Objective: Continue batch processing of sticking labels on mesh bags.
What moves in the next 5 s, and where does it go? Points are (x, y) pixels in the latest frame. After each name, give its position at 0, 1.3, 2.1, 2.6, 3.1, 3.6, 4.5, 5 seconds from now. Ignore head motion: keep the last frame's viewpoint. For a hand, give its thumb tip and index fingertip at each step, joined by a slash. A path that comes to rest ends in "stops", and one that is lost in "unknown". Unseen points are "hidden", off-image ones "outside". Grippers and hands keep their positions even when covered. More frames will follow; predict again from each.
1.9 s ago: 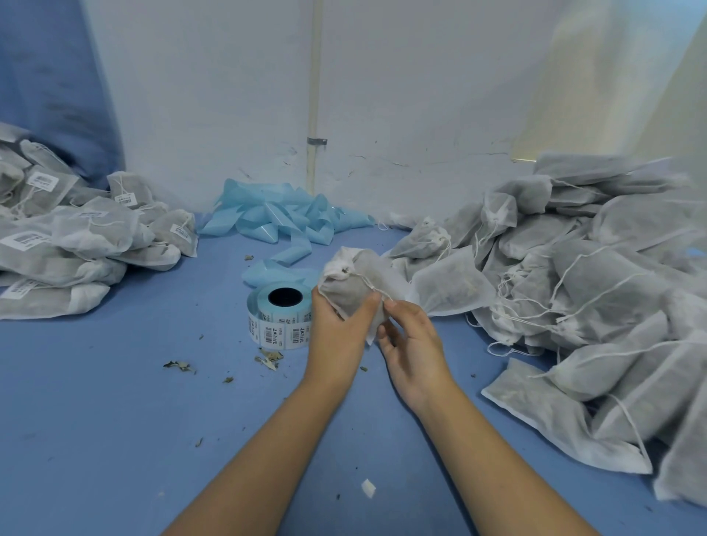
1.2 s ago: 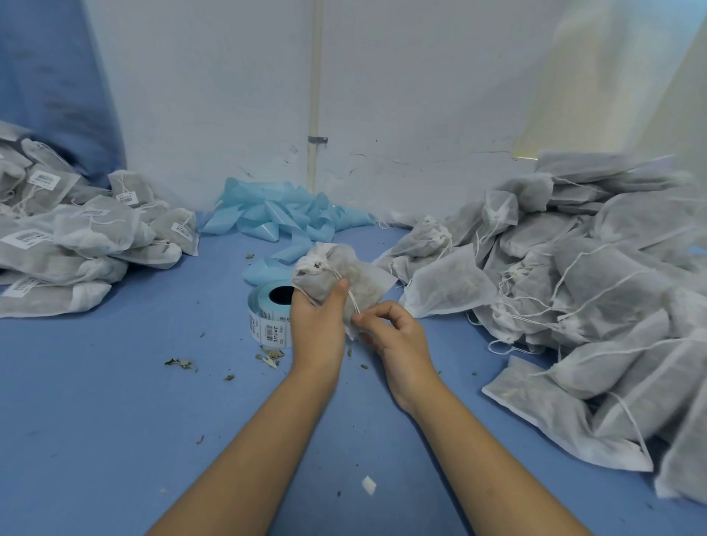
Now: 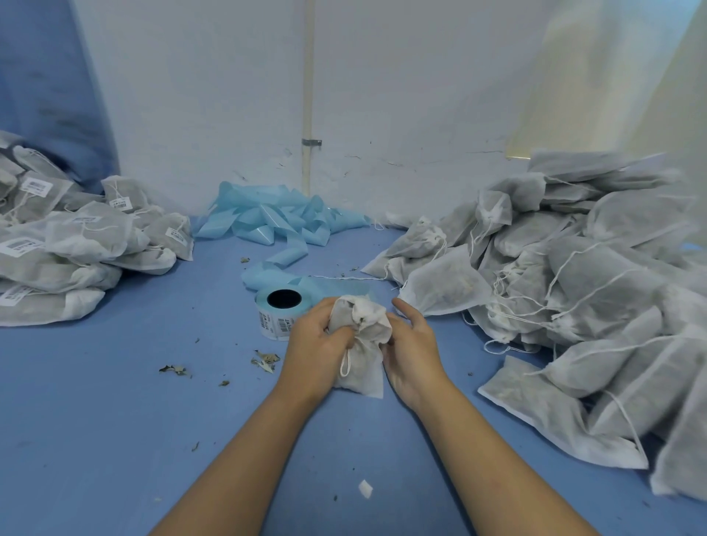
white mesh drawstring bag: (359, 344) (333, 343) (331, 322) (312, 305) (305, 300) (307, 300) (350, 286) (319, 252)
white barcode label: hidden hidden (377, 307) (339, 298) (321, 308) (325, 315) (353, 308) (328, 267)
left hand: (352, 334)/(367, 317) (328, 338)/(332, 328) (324, 318)/(328, 293) (315, 302)/(312, 285) (309, 292)/(308, 281) (310, 278)/(307, 276) (338, 286)/(340, 315) (320, 273)/(325, 279)
right hand: (373, 317)/(386, 297) (359, 311)/(356, 306) (389, 299)/(384, 293) (345, 312)/(340, 299) (334, 324)/(327, 311) (331, 327)/(324, 317) (359, 291)/(355, 303) (387, 287)/(373, 298)

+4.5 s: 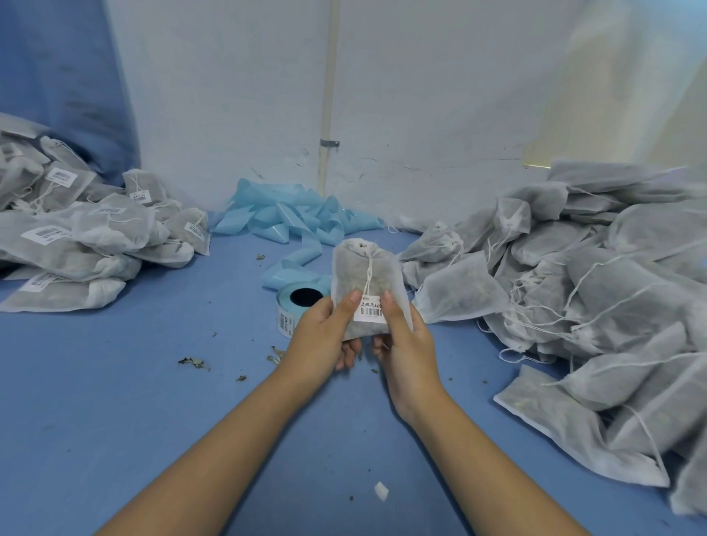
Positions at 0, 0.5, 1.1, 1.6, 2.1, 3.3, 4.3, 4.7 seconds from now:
white mesh drawstring bag: (369, 287) (340, 252) hidden hidden hidden hidden hidden hidden
white mesh drawstring bag: (461, 290) (461, 290) (462, 289) (401, 282) (393, 310) (396, 301) (413, 299) (398, 297)
white barcode label: (371, 309) (348, 268) hidden hidden hidden hidden hidden hidden
left hand: (358, 287)/(358, 316) (340, 273)/(345, 280) (355, 278)/(353, 253) (364, 310)/(360, 274) (374, 321)/(386, 301) (389, 330)/(396, 335) (373, 341)/(388, 317) (377, 330)/(375, 338)
right hand: (378, 293)/(373, 305) (405, 290)/(390, 300) (428, 312)/(442, 296) (423, 312)/(412, 300) (421, 318)/(402, 313) (403, 307)/(420, 287) (390, 317)/(384, 315) (395, 318)/(390, 324)

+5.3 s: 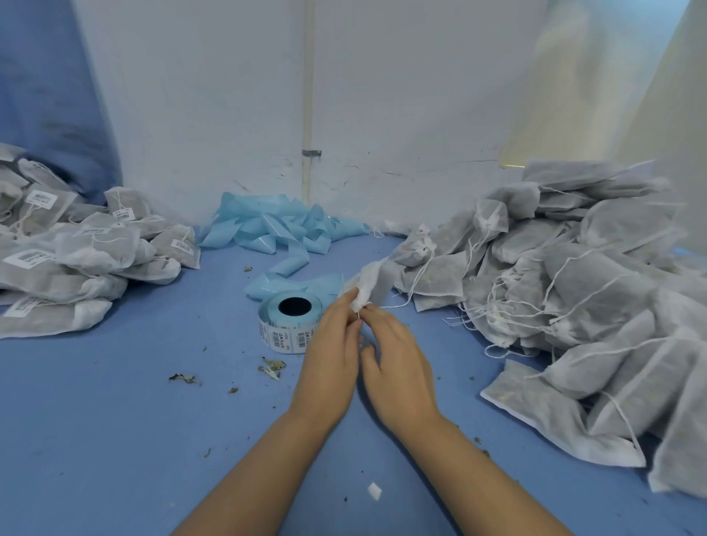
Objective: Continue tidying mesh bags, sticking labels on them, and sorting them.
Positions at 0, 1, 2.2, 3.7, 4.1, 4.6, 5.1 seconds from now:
white mesh drawstring bag: (373, 286) (369, 313) (370, 318) (368, 315) (371, 317) (369, 318) (351, 300)
left hand: (356, 318)/(363, 287) (366, 337)/(366, 348) (365, 322)/(369, 328) (355, 331)/(365, 328) (356, 345)/(371, 310) (366, 338)/(366, 327) (337, 301)/(337, 310)
right hand: (367, 342)/(355, 304) (384, 329)/(376, 312) (366, 337)/(369, 340) (385, 323)/(383, 324) (392, 317)/(391, 318) (386, 319)/(389, 325) (389, 320)/(399, 314)

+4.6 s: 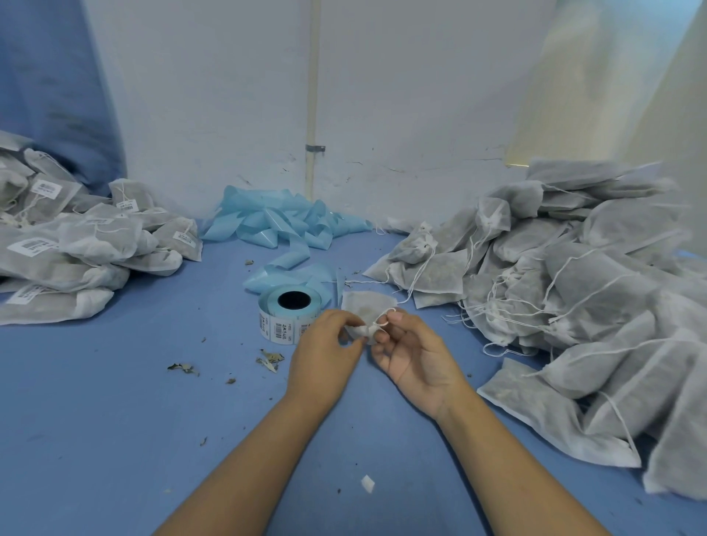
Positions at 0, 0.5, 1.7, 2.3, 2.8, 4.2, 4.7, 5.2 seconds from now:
white mesh drawstring bag: (368, 313) (349, 295) (346, 297) (350, 306) (352, 309) (316, 350) (318, 353) (317, 363)
left hand: (364, 333)/(364, 323) (336, 296)/(335, 305) (306, 294)/(302, 288) (336, 291)/(325, 288) (318, 297)/(326, 293) (300, 319)/(313, 324) (301, 331)/(301, 343) (313, 352)/(341, 333)
right hand: (384, 314)/(387, 320) (387, 315)/(397, 309) (363, 322)/(373, 323) (366, 320)/(375, 322) (366, 323)/(374, 327) (345, 340)/(345, 343) (354, 335)/(346, 328) (342, 329)/(338, 321)

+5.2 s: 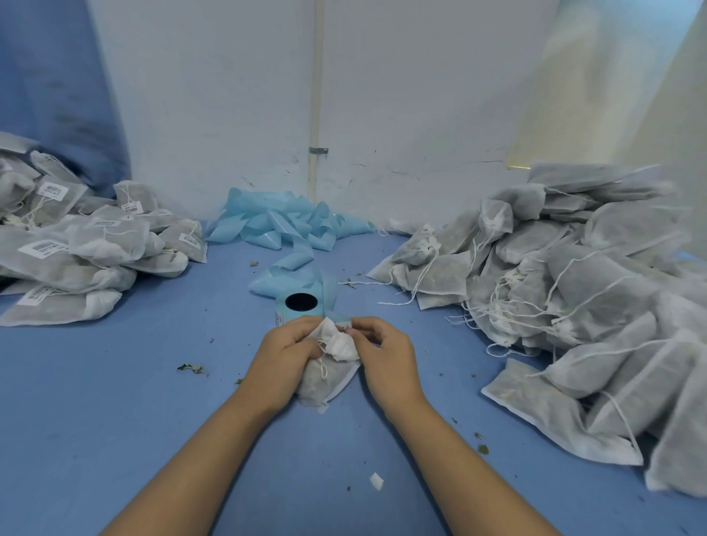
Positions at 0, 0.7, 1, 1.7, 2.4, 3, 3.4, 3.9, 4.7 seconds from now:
white mesh drawstring bag: (327, 364) (324, 356) (326, 306) (314, 296) (349, 305) (342, 281) (16, 220) stops
white mesh drawstring bag: (439, 274) (439, 274) (439, 274) (439, 274) (439, 274) (439, 274) (439, 274) (439, 272) (397, 316)
white barcode label: hidden (377, 311) (371, 299) (322, 310) (348, 327) (346, 296) hidden hidden hidden
left hand: (321, 353)/(348, 333) (315, 341)/(325, 337) (313, 299)/(318, 277) (301, 284)/(312, 282) (346, 303)/(345, 292) (328, 289)/(326, 311) (315, 283)/(322, 261) (367, 292)/(379, 277) (363, 339)/(355, 299)
right hand: (348, 330)/(344, 322) (387, 313)/(381, 311) (380, 305)/(375, 295) (333, 326)/(328, 309) (349, 315)/(347, 311) (374, 300)/(361, 308) (377, 314)/(376, 301) (429, 289)/(438, 273) (441, 316)/(421, 306)

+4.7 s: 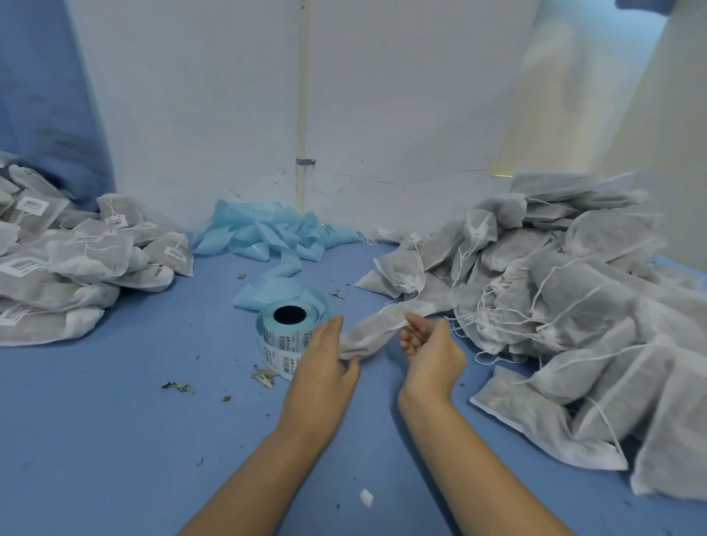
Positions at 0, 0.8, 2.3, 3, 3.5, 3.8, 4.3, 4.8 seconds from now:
white mesh drawstring bag: (384, 327) (358, 319) (377, 321) (375, 315) (351, 314) (348, 321) (358, 335) (357, 338)
left hand: (352, 351)/(343, 311) (348, 338)/(356, 354) (351, 354)/(370, 332) (354, 338)/(354, 343) (366, 339)/(375, 342) (367, 340)/(372, 338) (357, 333)/(358, 340) (340, 323)/(344, 331)
right hand: (429, 326)/(408, 316) (379, 328)/(361, 341) (363, 341)/(355, 339) (385, 330)/(383, 346) (381, 346)/(372, 302) (384, 344)/(370, 308) (380, 324)/(379, 315) (350, 343)/(345, 343)

